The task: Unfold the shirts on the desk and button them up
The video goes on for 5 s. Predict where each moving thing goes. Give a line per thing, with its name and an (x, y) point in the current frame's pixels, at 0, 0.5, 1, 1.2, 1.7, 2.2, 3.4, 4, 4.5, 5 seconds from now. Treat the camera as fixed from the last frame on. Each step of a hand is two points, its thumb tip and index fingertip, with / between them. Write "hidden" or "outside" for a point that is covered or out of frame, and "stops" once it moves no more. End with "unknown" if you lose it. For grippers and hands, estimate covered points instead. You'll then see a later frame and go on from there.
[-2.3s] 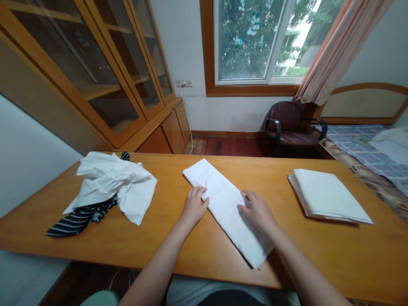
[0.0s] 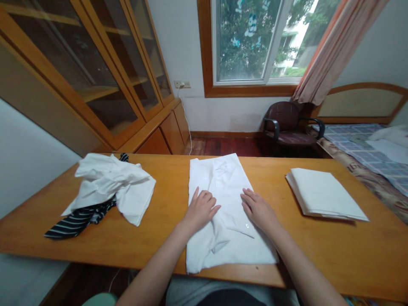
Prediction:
white button-up collared shirt: (228, 214) (234, 213) (230, 220) (228, 222) (230, 221) (214, 233) (217, 242) (215, 231) stops
left hand: (219, 207)/(217, 207) (229, 212)/(226, 216) (172, 184)/(174, 186) (175, 187)/(178, 187) (217, 218)/(217, 205) (196, 196)/(200, 190) (201, 212)/(202, 200) (205, 187)/(209, 181) (207, 207)/(211, 198) (208, 178)/(212, 179)
right hand: (245, 204)/(240, 196) (251, 205)/(248, 198) (263, 207)/(267, 215) (255, 203)/(256, 206) (243, 199)/(241, 193) (227, 222)/(231, 226) (235, 214)/(228, 205) (226, 186)/(221, 177) (226, 199)/(222, 195) (219, 179)/(215, 173)

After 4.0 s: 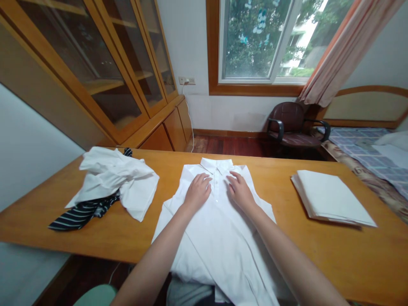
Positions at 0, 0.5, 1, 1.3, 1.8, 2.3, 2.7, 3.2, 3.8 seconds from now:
white button-up collared shirt: (219, 229) (219, 234) (218, 231) (218, 223) (219, 218) stops
left hand: (209, 185)/(213, 180) (211, 206)/(215, 196) (212, 176)/(216, 178) (213, 175)/(216, 175) (218, 177)/(218, 178) (218, 175)/(217, 179) (218, 175)/(217, 179) (220, 176)/(218, 179) (217, 174)/(214, 177)
right hand: (231, 185)/(226, 176) (231, 198)/(226, 193) (223, 178)/(219, 172) (225, 177)/(221, 174) (224, 175)/(221, 174) (219, 180)/(220, 180) (219, 179)/(218, 179) stops

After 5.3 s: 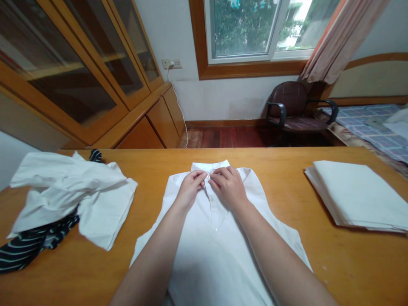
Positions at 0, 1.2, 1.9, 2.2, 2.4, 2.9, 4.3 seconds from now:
right hand: (210, 180)/(209, 178) (212, 178)/(211, 173) (219, 173)/(216, 172) (225, 177)/(220, 175) (224, 179)/(217, 181) (228, 174)/(223, 177) (215, 191)/(213, 190)

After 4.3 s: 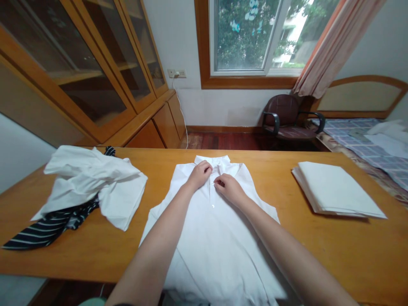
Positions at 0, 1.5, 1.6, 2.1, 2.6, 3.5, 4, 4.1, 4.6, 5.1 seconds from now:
left hand: (209, 169)/(211, 173) (210, 184)/(210, 186) stops

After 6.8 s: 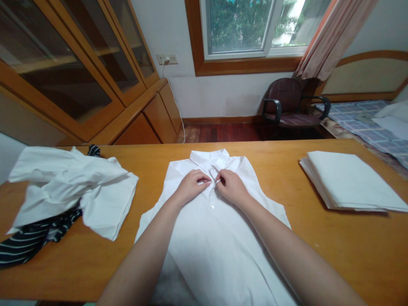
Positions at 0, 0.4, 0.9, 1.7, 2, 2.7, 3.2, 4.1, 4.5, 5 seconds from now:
white button-up collared shirt: (214, 228) (214, 228) (214, 228) (213, 228) (218, 225) (226, 226) (227, 227) (226, 225) (228, 228) (227, 225)
left hand: (209, 183)/(211, 183) (209, 183)/(210, 183) (209, 181)/(210, 183) (203, 173)/(207, 173) (203, 165)/(207, 167) (241, 258)/(241, 256) (216, 255)/(221, 247) (169, 193)/(181, 183) (220, 237)/(223, 227) (213, 182)/(218, 178)
right hand: (219, 182)/(217, 183) (220, 183)/(221, 185) (223, 183)/(222, 185) (225, 176)/(220, 179) (228, 169)/(222, 172) (246, 156)/(241, 157) stops

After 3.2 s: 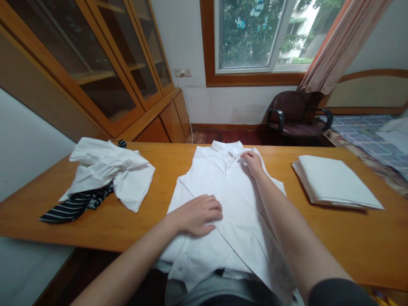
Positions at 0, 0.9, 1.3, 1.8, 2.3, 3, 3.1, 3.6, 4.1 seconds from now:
left hand: (214, 227)/(219, 222) (180, 180)/(190, 173) (218, 215)/(222, 208) (216, 172)/(220, 170) (219, 163)/(221, 164) (221, 167)/(220, 169) stops
right hand: (246, 157)/(241, 157) (245, 157)/(241, 157) (245, 157)/(240, 158) (244, 158)/(239, 159) (225, 165)/(227, 165) (223, 170)/(221, 174) (222, 170)/(221, 173) (222, 171)/(219, 174) (221, 173)/(218, 175)

